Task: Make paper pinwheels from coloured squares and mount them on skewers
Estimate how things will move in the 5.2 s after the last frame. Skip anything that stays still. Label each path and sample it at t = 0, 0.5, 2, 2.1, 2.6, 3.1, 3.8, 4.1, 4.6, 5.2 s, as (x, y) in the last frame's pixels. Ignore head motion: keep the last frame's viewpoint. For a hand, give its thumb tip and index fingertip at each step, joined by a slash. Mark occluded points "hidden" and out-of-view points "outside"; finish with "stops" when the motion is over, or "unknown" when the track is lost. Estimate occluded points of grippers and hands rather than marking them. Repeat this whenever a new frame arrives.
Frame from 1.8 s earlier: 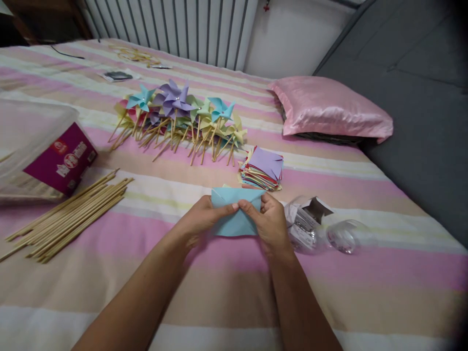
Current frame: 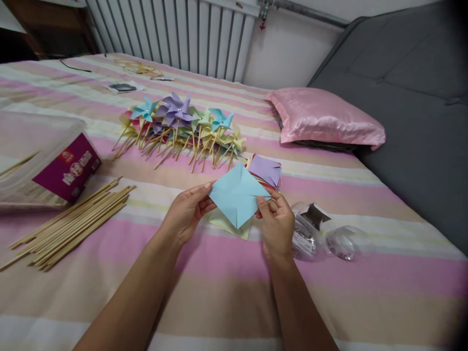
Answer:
light blue paper square: (238, 195) (233, 207) (242, 190) (243, 188) (240, 191) (237, 196) (244, 200) (233, 203) (229, 211) (213, 194)
left hand: (214, 184)/(219, 183) (234, 206)/(234, 208) (211, 180)/(216, 196) (210, 180)/(217, 196) (214, 184)/(222, 194) (221, 193)/(223, 194) (213, 183)/(218, 191) (199, 173)/(227, 190) (229, 199)/(233, 195) (207, 187)/(207, 183)
right hand: (260, 196)/(263, 190) (253, 199)/(262, 183) (252, 201)/(255, 195) (253, 200)/(255, 195) (253, 200)/(255, 192) (249, 204)/(251, 196) (262, 206)/(256, 196) (259, 205)/(247, 206) (254, 203)/(250, 206) (253, 205)/(254, 195)

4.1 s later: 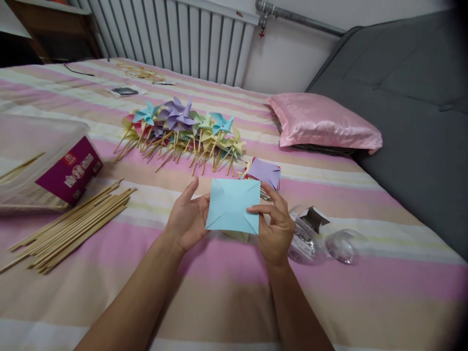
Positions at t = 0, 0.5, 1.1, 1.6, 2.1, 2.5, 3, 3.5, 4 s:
light blue paper square: (234, 206) (230, 214) (213, 197) (221, 201) (225, 205) (228, 209) (228, 209) (233, 210) (238, 209)
left hand: (201, 176)/(228, 193) (230, 202)/(233, 198) (208, 190)/(208, 186) (216, 193)/(219, 188) (217, 189)/(219, 197) (224, 200)/(225, 207) (226, 201)/(228, 205) (228, 203)/(228, 210) (237, 214)/(240, 206)
right hand: (259, 209)/(248, 209) (255, 206)/(251, 209) (254, 209)/(255, 198) (231, 221)/(228, 214) (234, 218)/(234, 217) (237, 217)/(239, 220) (237, 217)/(239, 222) (250, 206)/(258, 189) (248, 207)/(245, 205)

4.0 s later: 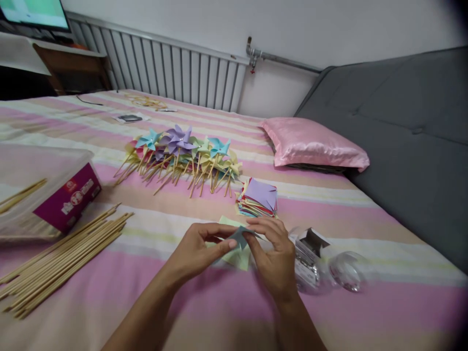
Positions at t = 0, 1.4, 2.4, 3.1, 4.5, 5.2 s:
light blue paper square: (238, 236) (227, 243) (229, 240) (231, 243) (239, 237) (236, 240)
left hand: (237, 241)/(240, 232) (228, 235)/(230, 237) (233, 237)/(235, 241) (235, 246)/(236, 244) (241, 238)/(240, 236) (240, 239)/(238, 236)
right hand: (248, 233)/(245, 231) (240, 261)/(236, 256) (236, 250)/(240, 254) (235, 249)/(242, 254) (246, 235)/(243, 231) (243, 237)/(242, 232)

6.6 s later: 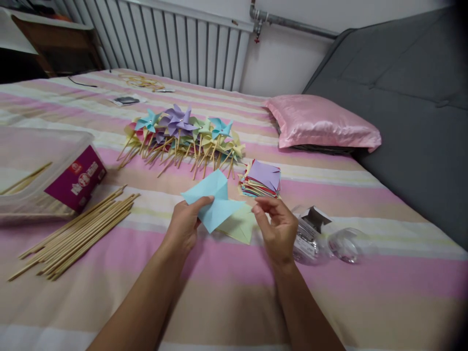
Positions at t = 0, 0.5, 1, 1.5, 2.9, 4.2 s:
light blue paper square: (214, 200) (221, 203) (225, 203) (230, 203) (235, 205) (233, 234)
left hand: (215, 197)/(209, 196) (225, 202)/(220, 202) (228, 202)/(224, 201) (232, 203)/(230, 202) (237, 210)/(233, 209) (239, 234)/(232, 240)
right hand: (256, 208)/(256, 200) (231, 227)/(224, 221) (235, 216)/(233, 218) (238, 212)/(238, 218) (245, 210)/(246, 201) (237, 232)/(239, 214)

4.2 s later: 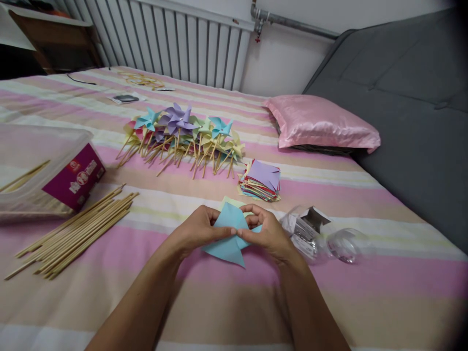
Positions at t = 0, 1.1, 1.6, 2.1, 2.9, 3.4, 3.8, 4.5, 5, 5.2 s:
light blue paper square: (233, 234) (229, 217) (230, 220) (231, 221) (235, 216) (236, 218) (235, 218) (215, 203) (222, 205) (225, 205)
left hand: (239, 234)/(231, 239) (232, 215)/(229, 217) (235, 217)/(232, 221) (235, 219)/(231, 222) (237, 214)/(234, 213) (239, 215)/(236, 219) (237, 216)/(237, 216) (216, 198)/(212, 199) (225, 203)/(223, 203) (226, 201)/(224, 204)
right hand: (237, 232)/(239, 214) (242, 216)/(241, 219) (241, 217)/(243, 220) (241, 216)/(243, 220) (240, 214)/(237, 209) (241, 214)/(238, 211) (239, 214)/(236, 213) (230, 226)/(222, 214) (227, 226)/(225, 222) (231, 216)/(230, 218)

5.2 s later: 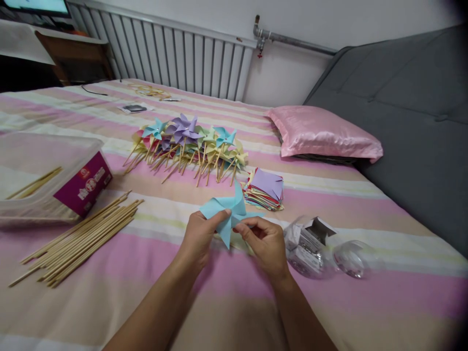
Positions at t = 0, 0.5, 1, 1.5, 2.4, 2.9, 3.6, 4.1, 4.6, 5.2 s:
light blue paper square: (230, 214) (236, 210) (239, 212) (240, 213) (236, 215) (243, 222) (242, 235) (240, 226) (230, 217) (225, 213)
left hand: (232, 210)/(230, 213) (236, 214)/(235, 214) (241, 216)/(238, 219) (241, 217)/(239, 223) (236, 215)/(233, 215) (241, 216)/(239, 224) (245, 232)/(240, 235) (240, 222)/(236, 225) (230, 213)/(224, 219) (225, 210)/(217, 217)
right hand: (237, 226)/(236, 228) (242, 220)/(241, 225) (245, 217)/(246, 227) (244, 218)/(245, 227) (243, 220)/(258, 202) (251, 217)/(255, 202) (244, 229)/(248, 207) (249, 220)/(251, 205) (261, 215)/(264, 207) (229, 236)/(224, 229)

